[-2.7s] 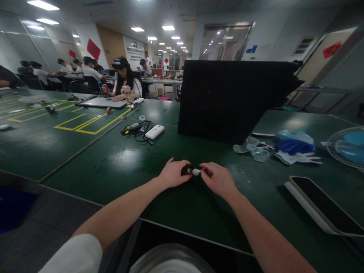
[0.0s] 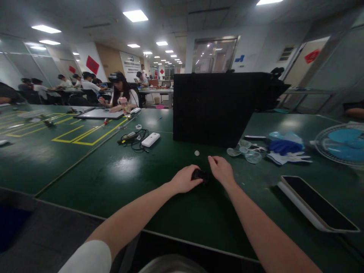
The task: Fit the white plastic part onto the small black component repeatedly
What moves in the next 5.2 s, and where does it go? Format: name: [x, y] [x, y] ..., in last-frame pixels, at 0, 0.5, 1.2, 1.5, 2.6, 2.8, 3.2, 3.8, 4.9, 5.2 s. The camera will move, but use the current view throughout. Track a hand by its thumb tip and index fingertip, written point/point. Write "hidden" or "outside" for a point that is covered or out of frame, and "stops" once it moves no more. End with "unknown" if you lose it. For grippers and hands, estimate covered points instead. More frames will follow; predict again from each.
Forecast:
small black plastic housing: [199, 175] [168, 157] [177, 171] [176, 174] [181, 177] [182, 176] [179, 174] [177, 173] [177, 174] [150, 166]
white plastic shaft part: hidden hidden hidden hidden hidden [199, 168] [201, 171] [186, 174] [186, 177] [158, 166]
small round white gear: [197, 152] [197, 152] [187, 169] [179, 176] [181, 176] [181, 175] [178, 173] [178, 174] [179, 175] [151, 166]
left hand: [201, 180]/[200, 170] [170, 161]/[167, 153] [179, 177]/[180, 166] [182, 181]/[184, 170] [182, 182]/[184, 170] [181, 180]/[183, 169] [180, 178]/[181, 168] [180, 179]/[181, 169] [179, 179]/[180, 169] [151, 170]/[152, 160]
right hand: [209, 156]/[208, 160] [197, 161]/[197, 161] [188, 172]/[186, 166] [185, 177]/[180, 168] [195, 165]/[194, 163] [201, 164]/[203, 161] [202, 172]/[200, 169] [188, 171]/[188, 173] [194, 164]/[198, 178] [193, 165]/[197, 177]

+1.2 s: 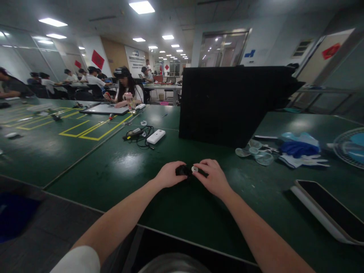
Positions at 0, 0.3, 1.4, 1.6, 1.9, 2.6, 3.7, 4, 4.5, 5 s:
small black plastic housing: [183, 171] [183, 173] [188, 177] [188, 175] [186, 173] [184, 173] [183, 173] [155, 164] [135, 157] [135, 152]
white plastic shaft part: hidden hidden hidden [206, 168] [208, 171] [193, 174] [193, 177] [163, 164] [140, 159] [140, 160]
small round white gear: [195, 169] [187, 176] [188, 176] [188, 175] [185, 173] [185, 173] [186, 174] [157, 164] hidden hidden
left hand: [186, 176]/[187, 166] [189, 181]/[191, 170] [189, 182]/[191, 170] [188, 180]/[189, 169] [186, 178]/[187, 167] [187, 179]/[187, 168] [185, 179]/[186, 169] [157, 168]/[158, 158] [131, 162]/[140, 153] [137, 150]/[133, 145]
right hand: [196, 172]/[193, 166] [192, 177]/[187, 167] [204, 165]/[202, 162] [209, 164]/[211, 161] [209, 172]/[207, 169] [196, 171]/[195, 173] [202, 163]/[206, 178] stops

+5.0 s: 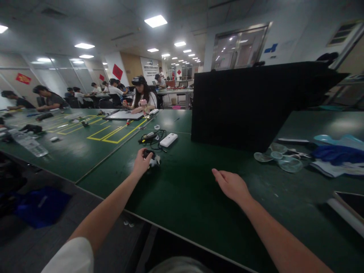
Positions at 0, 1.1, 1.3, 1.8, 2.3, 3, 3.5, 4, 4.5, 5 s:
small black plastic housing: [148, 155] [170, 160] [193, 173] [209, 169] [193, 172] [197, 177] stops
white plastic shaft part: [153, 163] [196, 187] [196, 187] [196, 187] hidden hidden [214, 174] [227, 184] [242, 195] [232, 187]
small round white gear: hidden hidden hidden [212, 179] [207, 178] [200, 178] [197, 175] stops
left hand: [151, 153]/[147, 148] [174, 158]/[170, 157] [196, 172]/[192, 167] [211, 168]/[210, 164] [196, 176]/[195, 165] [200, 185]/[201, 172] [196, 180]/[197, 168] stops
right hand: [214, 171]/[217, 184] [219, 168]/[222, 180] [219, 169]/[222, 180] [229, 164]/[228, 174] [209, 178]/[207, 175] [207, 178]/[204, 177] [221, 178]/[213, 170] [222, 178]/[222, 176] [240, 174]/[245, 176] [234, 190]/[226, 182]

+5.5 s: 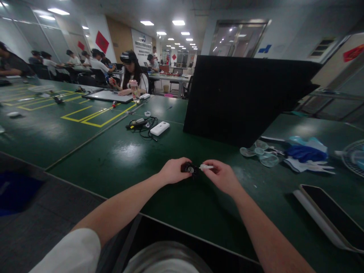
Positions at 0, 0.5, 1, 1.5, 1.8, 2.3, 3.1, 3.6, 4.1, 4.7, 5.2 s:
small black plastic housing: [188, 168] [188, 168] [188, 168] [188, 169] [179, 161] [139, 145] [166, 153] [209, 167] [179, 158] [184, 168] [187, 171]
white plastic shaft part: [205, 167] [200, 170] [197, 171] [197, 172] [188, 165] [144, 151] hidden hidden hidden hidden hidden
small round white gear: [191, 169] [191, 171] [191, 169] [190, 170] [182, 163] hidden hidden hidden [192, 177] [188, 168] [189, 171]
left hand: [190, 175]/[192, 163] [191, 176]/[192, 164] [191, 176]/[192, 164] [191, 176]/[193, 164] [181, 168]/[182, 158] [137, 154]/[145, 147] [169, 155]/[167, 147] [212, 171]/[209, 162] [179, 161]/[180, 151] [186, 176]/[191, 165] [187, 177]/[191, 164]
right hand: [203, 168]/[201, 166] [199, 171]/[197, 169] [201, 172]/[198, 168] [206, 163]/[207, 174] [206, 163]/[209, 175] [202, 166]/[206, 176] [212, 160]/[210, 171] [225, 155]/[218, 165] [195, 180]/[190, 176] [192, 173]/[187, 170] [201, 168]/[198, 158]

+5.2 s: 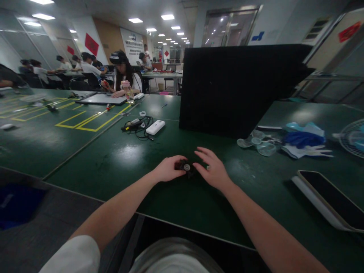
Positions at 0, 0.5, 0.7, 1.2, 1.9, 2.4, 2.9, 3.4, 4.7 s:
small black plastic housing: [185, 167] [182, 161] [181, 161] [182, 163] [183, 164] [184, 163] [183, 164] [184, 165] [157, 153]
white plastic shaft part: hidden [214, 171] [206, 166] [201, 161] [195, 171] [198, 177] [194, 167] [192, 168] [166, 152]
small round white gear: [187, 167] [182, 162] [182, 161] [183, 163] [185, 164] [185, 163] [185, 164] [186, 166] [159, 153]
left hand: [184, 173]/[188, 160] [182, 167]/[183, 155] [181, 166]/[182, 155] [181, 167]/[184, 155] [183, 168]/[186, 158] [184, 169]/[186, 158] [185, 169]/[187, 158] [186, 172]/[188, 160] [160, 158]/[159, 146]
right hand: [197, 163]/[194, 154] [206, 171]/[212, 162] [207, 173]/[205, 163] [205, 167]/[197, 162] [201, 163]/[196, 161] [200, 182]/[199, 177] [197, 167]/[195, 167] [194, 168]/[194, 169] [198, 161]/[207, 173]

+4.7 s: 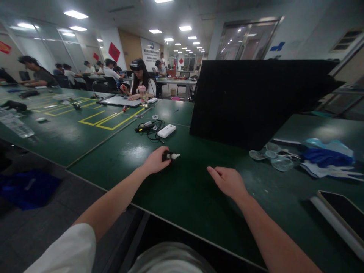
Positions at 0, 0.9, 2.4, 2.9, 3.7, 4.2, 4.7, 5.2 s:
small black plastic housing: [167, 155] [148, 144] [193, 165] [193, 170] stops
white plastic shaft part: [175, 156] [152, 152] [210, 181] [210, 177] [210, 169] [201, 172] stops
small round white gear: [168, 156] hidden hidden hidden [194, 169] stops
left hand: [169, 161]/[169, 150] [149, 142]/[147, 139] [191, 169]/[194, 157] [196, 176]/[198, 165] [193, 173]/[195, 162] [193, 174]/[195, 163] [195, 177]/[198, 166] [194, 177]/[197, 165]
right hand: [207, 168]/[215, 181] [206, 169]/[212, 181] [218, 173]/[215, 171] [200, 175]/[197, 174] [210, 169]/[209, 168] [204, 171]/[203, 173] [203, 168]/[208, 181] [204, 174]/[210, 181]

